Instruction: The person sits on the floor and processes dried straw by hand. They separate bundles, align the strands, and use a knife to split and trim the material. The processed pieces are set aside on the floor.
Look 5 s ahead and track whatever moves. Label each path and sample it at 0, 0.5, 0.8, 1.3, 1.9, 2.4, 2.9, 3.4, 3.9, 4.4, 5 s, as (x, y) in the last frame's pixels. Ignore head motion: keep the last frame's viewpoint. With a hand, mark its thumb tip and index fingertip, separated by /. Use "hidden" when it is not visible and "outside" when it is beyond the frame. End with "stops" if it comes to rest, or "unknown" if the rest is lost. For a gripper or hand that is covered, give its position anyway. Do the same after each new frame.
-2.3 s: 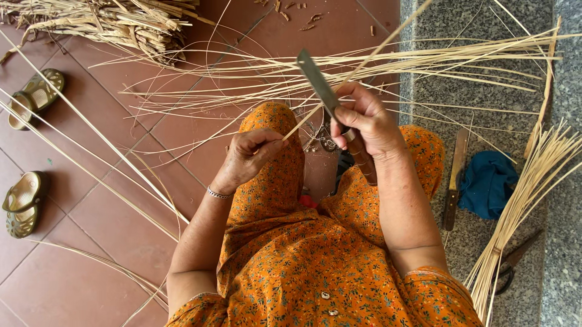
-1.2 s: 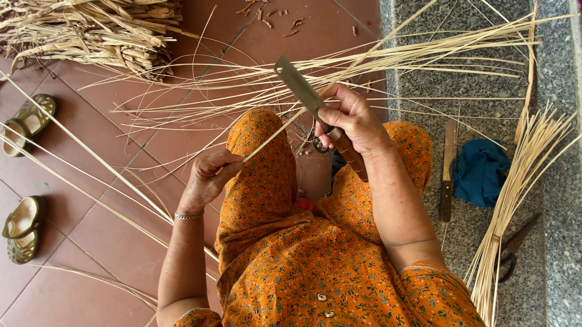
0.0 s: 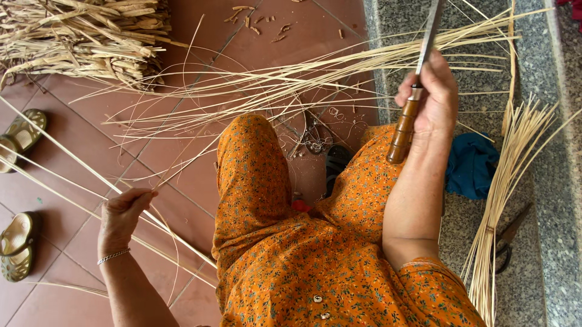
wooden-handled knife: (418, 80) (315, 125) (311, 124) (341, 96) (325, 109) (317, 136) (285, 150) (299, 153) (334, 125) (324, 124) (306, 143)
long thin straw strip: (268, 118) (280, 110) (282, 114) (291, 105) (288, 119) (297, 100) (310, 102) (320, 101) (318, 105) (312, 110) (315, 109)
left hand: (154, 194)/(156, 188) (221, 173)/(222, 170) (222, 174)/(223, 169) (218, 176)/(219, 170) (223, 178)/(224, 172) (243, 160)/(243, 156) (271, 150)/(272, 147) (269, 157)/(268, 157) (242, 172)/(240, 171) (233, 174)/(223, 149) (271, 150)/(270, 149)
right hand: (424, 65)/(421, 46) (315, 121)/(327, 71) (310, 121)/(324, 73) (336, 94)/(339, 68) (324, 107)/(320, 84) (319, 128)/(306, 98) (285, 149)/(273, 139) (301, 138)/(284, 129) (333, 113)/(316, 101) (326, 117)/(315, 105) (304, 136)/(292, 132)

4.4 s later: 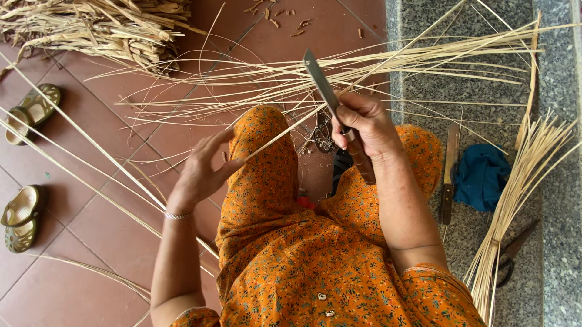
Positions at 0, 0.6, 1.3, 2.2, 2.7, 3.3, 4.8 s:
wooden-handled knife: (340, 118) (320, 136) (374, 106) (365, 113) (398, 103) (341, 118) (325, 123)
long thin straw strip: (329, 103) (331, 102) (343, 102) (324, 115) (223, 117) (191, 82) (319, 102)
left hand: (242, 162)/(235, 135) (283, 141)/(282, 139) (237, 165)/(238, 158) (259, 157)/(262, 154) (209, 125)/(210, 125) (164, 88)/(169, 92) (282, 134)/(280, 132)
right hand: (342, 111)/(332, 98) (318, 129)/(307, 124) (375, 97)/(363, 90) (365, 102)/(350, 91) (408, 75)/(396, 61) (345, 112)/(324, 83) (321, 117)/(318, 113)

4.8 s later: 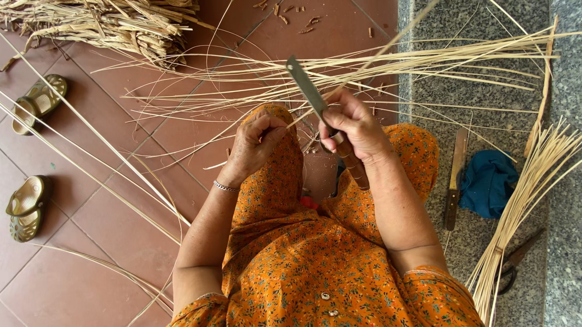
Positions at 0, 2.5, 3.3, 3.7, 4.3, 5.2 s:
wooden-handled knife: (328, 123) (444, 98) (450, 110) (357, 136) (364, 122) (335, 122)
long thin straw strip: (323, 101) hidden (256, 102) (298, 91) (303, 98) (299, 108)
left hand: (284, 132)/(283, 130) (158, 236)/(154, 234) (245, 102)/(248, 103) (275, 86)/(274, 72) (259, 117)/(259, 113) (272, 124)/(272, 118)
right hand: (325, 117)/(322, 112) (447, 59)/(444, 68) (471, 74)/(460, 65) (362, 119)/(345, 100) (365, 105)/(351, 79) (331, 115)/(348, 77)

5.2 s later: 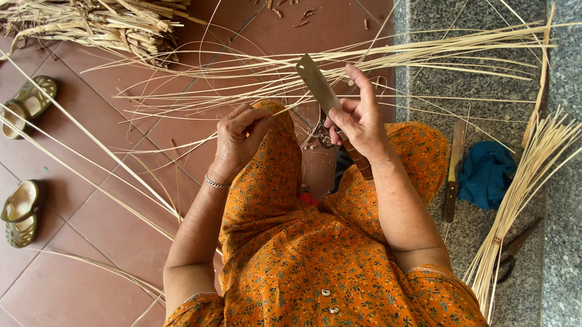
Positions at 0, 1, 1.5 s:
wooden-handled knife: (336, 116) (374, 118) (331, 136)
long thin straw strip: (298, 103) (312, 94) (318, 103)
left hand: (272, 119)/(271, 113) (257, 118)/(255, 115) (307, 97)/(317, 104)
right hand: (331, 110)/(348, 70) (372, 100)/(365, 76) (330, 130)/(316, 109)

